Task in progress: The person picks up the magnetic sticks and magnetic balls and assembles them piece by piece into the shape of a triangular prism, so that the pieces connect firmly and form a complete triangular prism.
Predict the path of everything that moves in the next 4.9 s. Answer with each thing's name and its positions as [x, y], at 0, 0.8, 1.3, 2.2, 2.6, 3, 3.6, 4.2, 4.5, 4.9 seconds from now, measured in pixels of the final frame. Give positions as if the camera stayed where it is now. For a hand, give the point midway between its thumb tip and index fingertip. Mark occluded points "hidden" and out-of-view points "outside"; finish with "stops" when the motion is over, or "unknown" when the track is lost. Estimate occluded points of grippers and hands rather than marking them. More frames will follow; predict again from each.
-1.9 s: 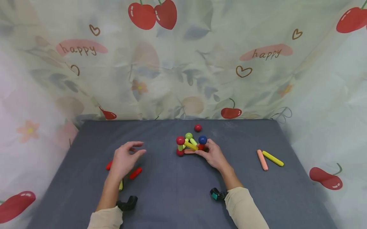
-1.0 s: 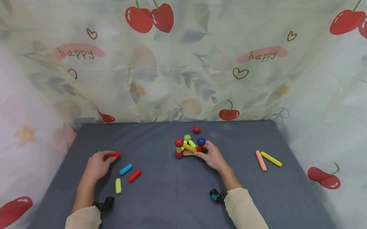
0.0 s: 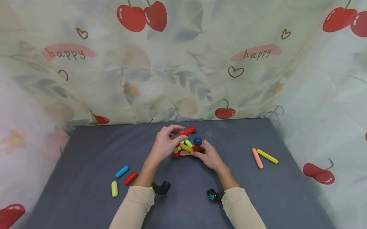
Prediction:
short red magnetic stick: [186, 132] [187, 140] [187, 142] [185, 146] [183, 145] [180, 141] [185, 141] [188, 137] stops
short red magnetic stick: [131, 179] [131, 179] [131, 179] [131, 179] [131, 179] [131, 179] [131, 179] [133, 175] [135, 172] [151, 158]
left hand: [185, 132] [187, 138] [187, 140] [180, 154] [184, 151] [175, 151] [170, 148] [137, 170] [140, 169] [157, 157]
right hand: [192, 150] [191, 149] [191, 149] [197, 154] [196, 151] [192, 161] [191, 145] stops

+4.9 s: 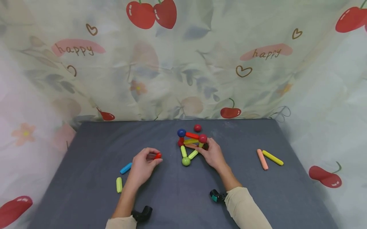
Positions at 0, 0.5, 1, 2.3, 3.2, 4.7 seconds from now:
magnetic stick and ball structure: [191, 145] [192, 145] [192, 145] [215, 143] [213, 142] [198, 142]
short red magnetic stick: [157, 156] [182, 153] [185, 157] [204, 151] stops
red magnetic ball: [197, 128] [197, 128] [197, 128] [197, 128] [188, 124] [204, 145]
left hand: [162, 154] [186, 152] [189, 155] [191, 128] [187, 123] [184, 132]
right hand: [197, 144] [197, 144] [197, 144] [222, 145] [219, 145] [207, 146]

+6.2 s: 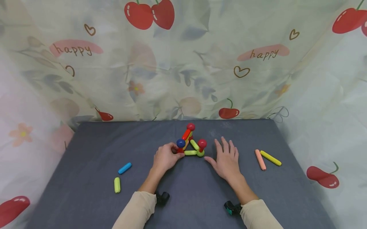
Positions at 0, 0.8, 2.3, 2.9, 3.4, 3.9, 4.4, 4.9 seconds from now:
long pink magnetic stick: [260, 160] [260, 160] [195, 133] [191, 143] [188, 145] [190, 147] [193, 149] [193, 149]
left hand: [182, 150] [182, 151] [182, 151] [182, 151] [181, 151] [182, 151] [181, 151] [139, 152]
right hand: [210, 148] [242, 153] [193, 130] [190, 143] [188, 145] [193, 143] [195, 149] [196, 150]

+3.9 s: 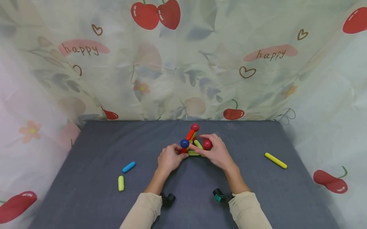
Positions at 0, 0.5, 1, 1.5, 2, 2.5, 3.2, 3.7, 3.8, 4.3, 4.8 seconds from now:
short red magnetic stick: [205, 150] [205, 150] [205, 150] [205, 150] [205, 150] [205, 150] [205, 150] [205, 150] [205, 150] [205, 150] [190, 158]
red magnetic ball: [208, 144] [208, 144] [208, 144] [208, 144] [208, 144] [208, 144] [208, 144] [208, 144] [208, 144] [208, 144] [191, 152]
long pink magnetic stick: [194, 148] [197, 149] [197, 149] [197, 149] [197, 149] [197, 149] [197, 149] [197, 149] [197, 149] [197, 149] [185, 149]
short blue magnetic stick: [129, 167] [129, 167] [130, 165] [131, 164] [162, 135] [197, 138] [197, 144] [197, 143] [197, 143] [196, 143] [184, 143]
left hand: [185, 151] [185, 151] [144, 152] [136, 162] [166, 134] [201, 137] [200, 143] [200, 142] [201, 142] [186, 146] [184, 151]
right hand: [197, 143] [199, 150] [199, 150] [199, 151] [199, 150] [200, 150] [200, 150] [199, 150] [199, 150] [200, 150] [194, 160]

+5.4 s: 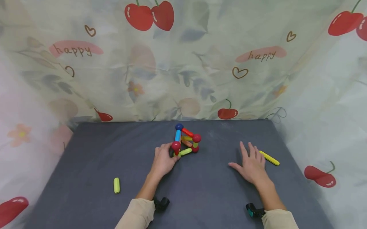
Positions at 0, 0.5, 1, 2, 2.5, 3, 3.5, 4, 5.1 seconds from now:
long yellow magnetic stick: [270, 158] [264, 155] [246, 144] [186, 137] [183, 146] [185, 146] stops
short lime green magnetic stick: [116, 185] [116, 185] [116, 185] [116, 185] [116, 185] [116, 185] [116, 185] [116, 185] [153, 151]
left hand: [177, 149] [175, 149] [175, 150] [176, 150] [176, 150] [175, 149] [176, 148] [128, 158] [156, 148]
right hand: [233, 151] [259, 152] [246, 143] [184, 139] [181, 146] [188, 139] [193, 148] stops

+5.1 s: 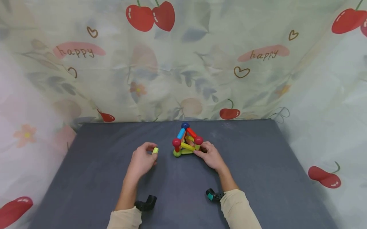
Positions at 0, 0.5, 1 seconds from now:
short lime green magnetic stick: [155, 151] [182, 134] [187, 140]
left hand: [158, 148] [184, 134] [190, 140]

